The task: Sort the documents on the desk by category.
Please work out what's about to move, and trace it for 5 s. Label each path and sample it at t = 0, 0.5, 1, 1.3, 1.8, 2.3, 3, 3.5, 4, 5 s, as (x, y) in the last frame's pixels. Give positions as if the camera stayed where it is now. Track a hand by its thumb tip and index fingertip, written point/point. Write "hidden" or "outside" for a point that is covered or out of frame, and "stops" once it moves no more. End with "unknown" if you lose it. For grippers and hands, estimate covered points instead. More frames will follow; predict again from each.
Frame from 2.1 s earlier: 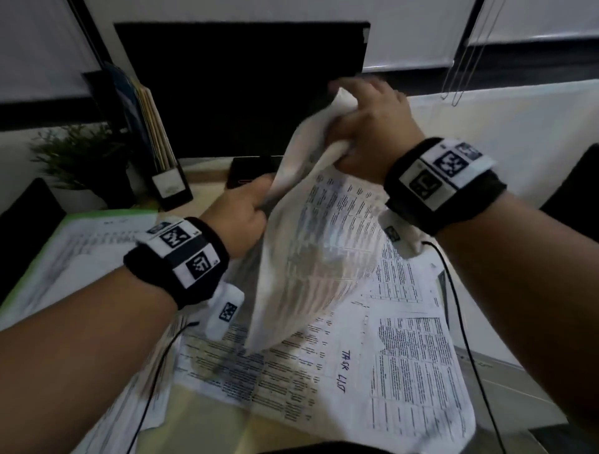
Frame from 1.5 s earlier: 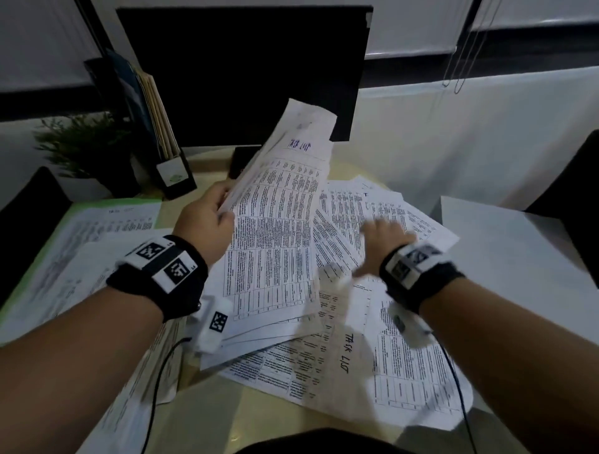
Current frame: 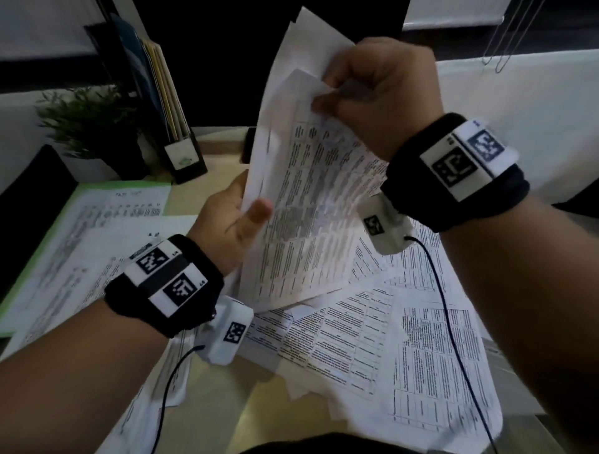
stack of Task List papers: (309, 187) (223, 142) (197, 242) (195, 281) (202, 307) (201, 308) (205, 309) (205, 305) (202, 304) (320, 157)
loose Task List sheets: hidden (322, 249) (319, 237) (318, 304) (314, 328) (319, 329) (313, 309) (285, 165) (251, 265) hidden
left hand: (285, 190)/(281, 175) (166, 141)/(155, 124) (141, 229)/(139, 222) (137, 269)/(132, 266) (146, 308)/(141, 288) (146, 308)/(144, 294) (148, 307)/(144, 299) (149, 307)/(146, 299) (163, 301)/(152, 288) (272, 241)/(253, 189)
right hand: (314, 93)/(320, 87) (334, 268)/(374, 238) (371, 237)/(369, 240) (371, 280)/(366, 285) (324, 326)/(352, 286) (325, 329)/(363, 272) (336, 292)/(347, 287) (324, 171)/(337, 179) (258, 307)/(266, 307) (364, 186)/(402, 139)

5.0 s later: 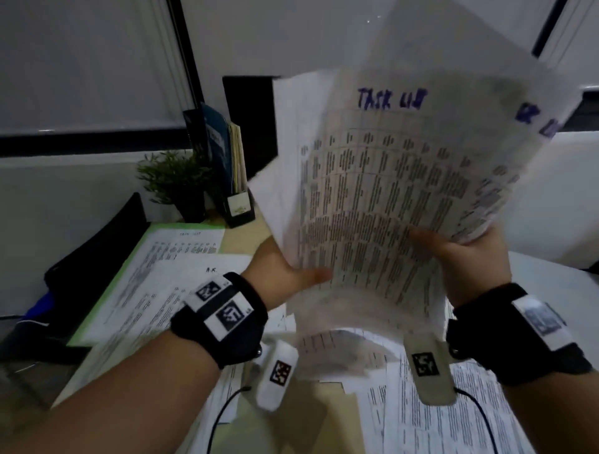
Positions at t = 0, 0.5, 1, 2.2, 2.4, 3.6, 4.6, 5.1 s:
stack of Task List papers: (374, 211) (379, 266) (373, 263) (383, 259) (390, 242) (258, 221) (134, 262) (133, 259)
stack of H.R. papers: (159, 323) (159, 323) (159, 323) (159, 323) (159, 323) (159, 323) (188, 355) (197, 344)
left hand: (339, 268)/(320, 231) (332, 263)/(324, 238) (344, 286)/(335, 265) (340, 234)/(344, 222) (350, 222)/(332, 194) (201, 245)/(202, 232) (83, 263)/(86, 260) (82, 257)/(86, 253)
right hand: (407, 232)/(434, 201) (428, 232)/(472, 207) (414, 243)/(426, 224) (427, 234)/(437, 223) (442, 221)/(447, 199) (289, 225)/(291, 214) (202, 318)/(222, 273) (223, 290)/(234, 285)

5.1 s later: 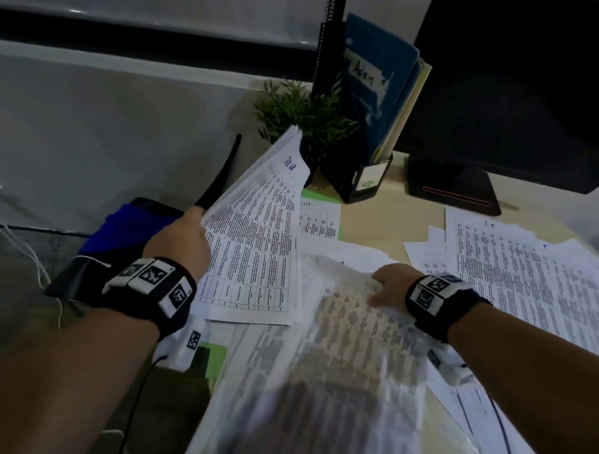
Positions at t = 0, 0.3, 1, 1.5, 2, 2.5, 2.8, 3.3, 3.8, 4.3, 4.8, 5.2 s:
stack of Task List papers: (257, 239) (247, 242) (252, 237) (252, 235) (243, 221) (263, 231) (290, 219) (267, 246) (279, 231) stops
stack of H.R. papers: (328, 360) (341, 359) (344, 345) (361, 351) (389, 380) (422, 423) (417, 404) (368, 371) (350, 375) (358, 383) (353, 388) (387, 372)
left hand: (198, 227)/(198, 220) (192, 223)/(196, 216) (194, 223)/(196, 219) (192, 223)/(195, 219) (184, 221)/(185, 214) (209, 227)/(203, 216) (237, 250)/(231, 240) (243, 254)/(227, 234) (289, 285)/(283, 263) (295, 326)/(285, 286) (294, 342)/(276, 307) (330, 303)/(340, 261)
right hand: (363, 298)/(377, 295) (365, 305)/(366, 278) (357, 304)/(370, 284) (378, 295)/(392, 285) (466, 381)/(475, 354) (505, 395)/(499, 386) (499, 385)/(501, 374) (412, 327)/(413, 306) (364, 292)/(369, 284) (403, 297)/(390, 286) (423, 293)/(415, 269) (591, 368)/(575, 339)

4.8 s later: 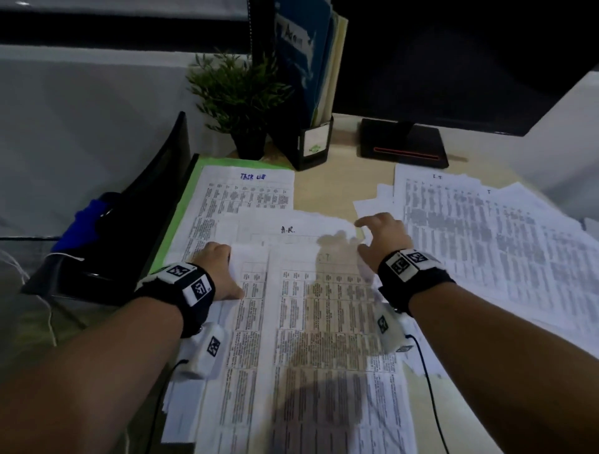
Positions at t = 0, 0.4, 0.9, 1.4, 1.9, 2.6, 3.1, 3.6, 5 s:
stack of H.R. papers: (299, 332) (325, 309) stops
stack of I.T. papers: (445, 223) (445, 223) (449, 229) (515, 285) (501, 294) (506, 347) (498, 330) (460, 339) (460, 309)
left hand: (245, 299)/(228, 270) (272, 259)/(280, 219) (483, 308)/(447, 264) (544, 340)/(517, 305) (496, 307)/(463, 284) (501, 321)/(457, 294) (482, 319)/(448, 292) (443, 306)/(422, 294) (452, 309)/(401, 285)
right hand: (363, 242)/(356, 221) (516, 291)/(506, 268) (537, 307)/(521, 285) (537, 314)/(583, 293) (545, 305)/(561, 300) (593, 346)/(582, 343) outside (595, 349)/outside (588, 338)/(580, 334)

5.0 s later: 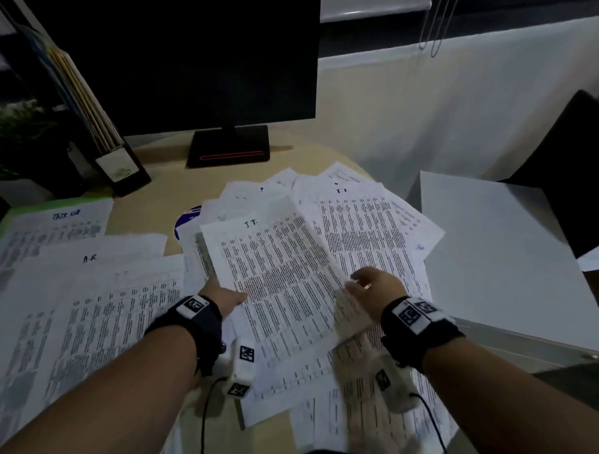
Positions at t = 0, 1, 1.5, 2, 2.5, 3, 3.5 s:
printed I.T. sheet: (365, 239) (365, 239) (362, 240) (362, 250) (382, 150) (400, 157) (295, 279)
left hand: (257, 288)/(229, 278) (238, 297)/(217, 281) (241, 298)/(222, 282) (239, 300)/(218, 283) (240, 299)/(219, 279) (238, 296)/(219, 277) (239, 289)/(229, 282)
right hand: (349, 281)/(353, 279) (381, 289)/(415, 272) (392, 252)/(407, 240) (388, 276)/(399, 284) (424, 214)/(421, 205) (438, 201)/(436, 193) (348, 289)/(347, 285)

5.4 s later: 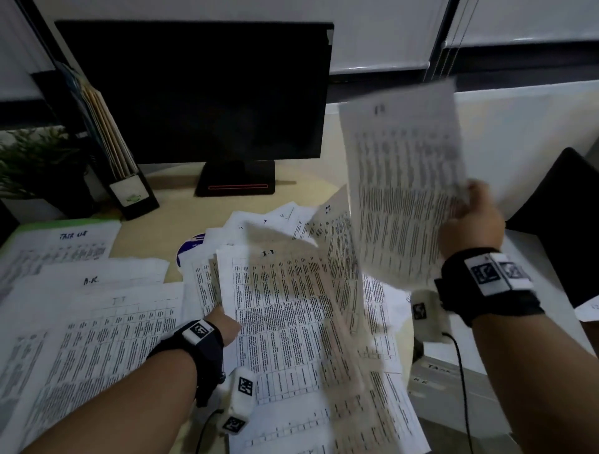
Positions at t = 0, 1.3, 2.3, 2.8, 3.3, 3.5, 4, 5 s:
stack of I.T. papers: (285, 323) (283, 315) (272, 344) (241, 322) (205, 321) (207, 334) (209, 330) (189, 342)
printed I.T. sheet: (407, 187) (283, 310) hidden hidden hidden hidden hidden hidden
printed I.T. sheet: (337, 243) (331, 245) (282, 329) (241, 317) (203, 318) (202, 333) (203, 327) (179, 338)
printed table sheet: hidden hidden (316, 276) (316, 276) (316, 276) (316, 276) (309, 285) (255, 299)
left hand: (235, 322)/(222, 308) (236, 328)/(228, 324) (241, 339)/(230, 333) (195, 331)/(192, 315) (155, 326)/(157, 317) (163, 349)/(163, 333) (167, 348)/(167, 341) (164, 315)/(165, 325)
right hand: (465, 214)/(460, 181) (358, 272)/(357, 275) (329, 326)/(328, 330) (324, 329)/(355, 301) (314, 333)/(347, 314) (312, 329)/(337, 324) (290, 324)/(332, 318) (273, 325)/(278, 323)

